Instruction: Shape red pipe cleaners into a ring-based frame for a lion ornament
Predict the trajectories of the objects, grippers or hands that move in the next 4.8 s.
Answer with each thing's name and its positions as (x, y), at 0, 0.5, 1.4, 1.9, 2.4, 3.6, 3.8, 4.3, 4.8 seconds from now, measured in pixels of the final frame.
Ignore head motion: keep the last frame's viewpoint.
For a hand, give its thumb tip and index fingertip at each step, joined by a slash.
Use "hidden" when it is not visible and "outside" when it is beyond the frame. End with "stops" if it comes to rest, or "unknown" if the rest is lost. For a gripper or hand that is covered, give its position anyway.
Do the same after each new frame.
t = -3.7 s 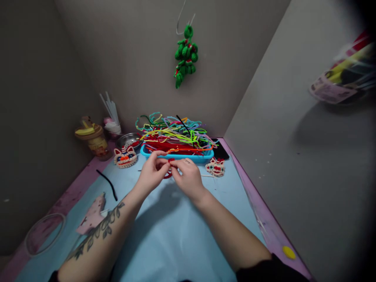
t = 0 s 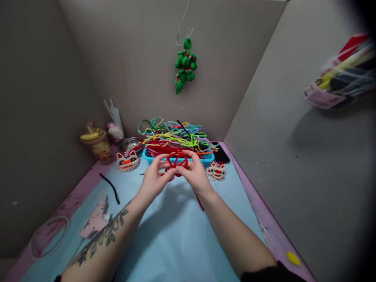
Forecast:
red pipe cleaner ring frame: (177, 164) (174, 167) (171, 169) (171, 173) (171, 174) (184, 173) (180, 174) (180, 170) (170, 166)
left hand: (177, 171)/(170, 157) (173, 167)/(165, 155) (169, 168)/(167, 158) (169, 172)/(169, 159) (167, 171)/(170, 161) (174, 175)/(176, 160) (171, 169)/(169, 162) (169, 163)/(168, 158) (169, 164)/(170, 160)
right hand: (176, 167)/(182, 153) (180, 163)/(182, 158) (178, 167)/(182, 161) (183, 165)/(182, 162) (181, 170)/(180, 162) (197, 170)/(195, 164) (189, 171)/(189, 164) (191, 168)/(190, 161) (189, 157)/(188, 153)

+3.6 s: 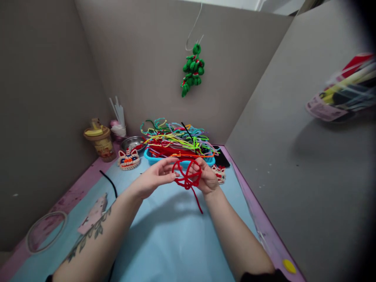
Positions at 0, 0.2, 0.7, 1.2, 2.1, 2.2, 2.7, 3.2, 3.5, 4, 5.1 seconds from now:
red pipe cleaner ring frame: (187, 174) (182, 175) (183, 171) (173, 166) (171, 177) (171, 175) (177, 174) (178, 173) (178, 175) (172, 168) (175, 168)
left hand: (177, 176)/(179, 161) (175, 170)/(172, 162) (172, 164)/(171, 159) (172, 164)/(173, 161) (172, 166)/(173, 164) (172, 168)/(172, 164) (175, 170)/(175, 171) (174, 168)/(175, 167) (175, 169)/(175, 169) (167, 160)/(166, 163) (169, 161)/(171, 162)
right hand: (200, 172)/(198, 166) (192, 172)/(192, 166) (194, 170)/(193, 163) (192, 159)/(191, 155) (178, 185)/(179, 186) (177, 184)/(177, 183) (181, 171)/(179, 173) (184, 170)/(180, 175) (184, 171)/(180, 175) (187, 164)/(188, 154) (181, 171)/(181, 173)

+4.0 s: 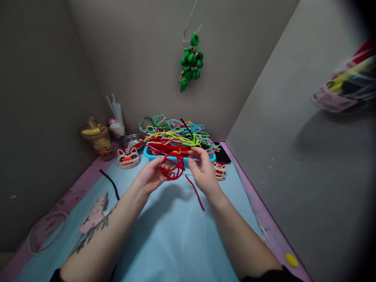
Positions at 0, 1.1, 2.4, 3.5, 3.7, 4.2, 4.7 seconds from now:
red pipe cleaner ring frame: (172, 166) (175, 165) (178, 169) (177, 164) (179, 163) (178, 172) (178, 169)
left hand: (166, 158)/(165, 161) (169, 159)/(170, 159) (179, 166)/(177, 169) (173, 169)/(175, 171) (175, 168)/(176, 173) (179, 169)/(175, 176) (174, 167)/(174, 172)
right hand: (187, 161)/(188, 151) (181, 168)/(181, 171) (181, 170)/(179, 175) (182, 168)/(178, 171) (183, 169)/(179, 171) (182, 170)/(178, 173) (181, 169)/(179, 165)

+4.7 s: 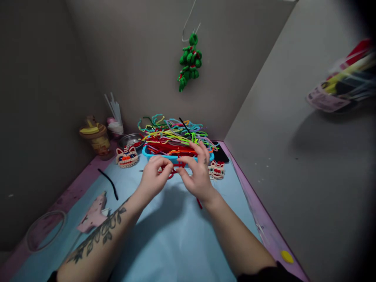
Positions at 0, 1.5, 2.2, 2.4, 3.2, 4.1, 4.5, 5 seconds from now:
red pipe cleaner ring frame: (176, 168) (173, 169) (169, 166) (169, 167) (168, 167) (172, 171) (173, 171) (170, 168)
left hand: (172, 165)/(173, 171) (172, 164)/(171, 168) (165, 160)/(167, 161) (166, 162)/(168, 160) (162, 161)/(160, 161) (170, 163)/(167, 169) (172, 164)/(168, 171) (164, 162)/(163, 161)
right hand: (180, 167)/(177, 164) (181, 164)/(180, 163) (177, 170)/(177, 172) (177, 170)/(177, 172) (187, 161)/(183, 155) (181, 164)/(180, 167) (181, 164)/(182, 171) (186, 163)/(181, 158)

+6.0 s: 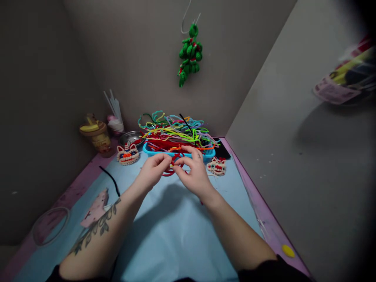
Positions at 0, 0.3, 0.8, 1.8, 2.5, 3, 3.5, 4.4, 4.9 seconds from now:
red pipe cleaner ring frame: (173, 164) (173, 164) (172, 164) (177, 162) (178, 169) (178, 163) (178, 164) (173, 158) (180, 160)
left hand: (173, 159)/(171, 166) (176, 161)/(176, 163) (175, 161)/(173, 165) (178, 169)/(177, 170) (177, 168)/(175, 173) (179, 167)/(178, 171) (177, 164)/(176, 170) (168, 154)/(168, 158) (166, 153)/(175, 155)
right hand: (176, 166)/(176, 166) (178, 164)/(177, 167) (178, 164)/(177, 167) (180, 166)/(176, 168) (181, 166)/(176, 168) (184, 164)/(180, 168) (182, 162)/(179, 164) (192, 153)/(187, 143) (191, 153)/(190, 157)

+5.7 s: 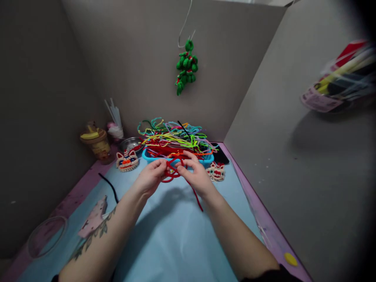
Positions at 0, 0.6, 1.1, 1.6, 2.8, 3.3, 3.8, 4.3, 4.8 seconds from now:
red pipe cleaner ring frame: (173, 169) (176, 167) (175, 168) (170, 168) (170, 170) (173, 174) (172, 177) stops
right hand: (177, 166)/(176, 166) (177, 167)/(178, 171) (177, 167)/(177, 170) (180, 163)/(178, 159) (180, 164)/(178, 162) (182, 165)/(186, 170) (182, 164)/(182, 162) (179, 168)/(175, 167) (177, 170)/(178, 167)

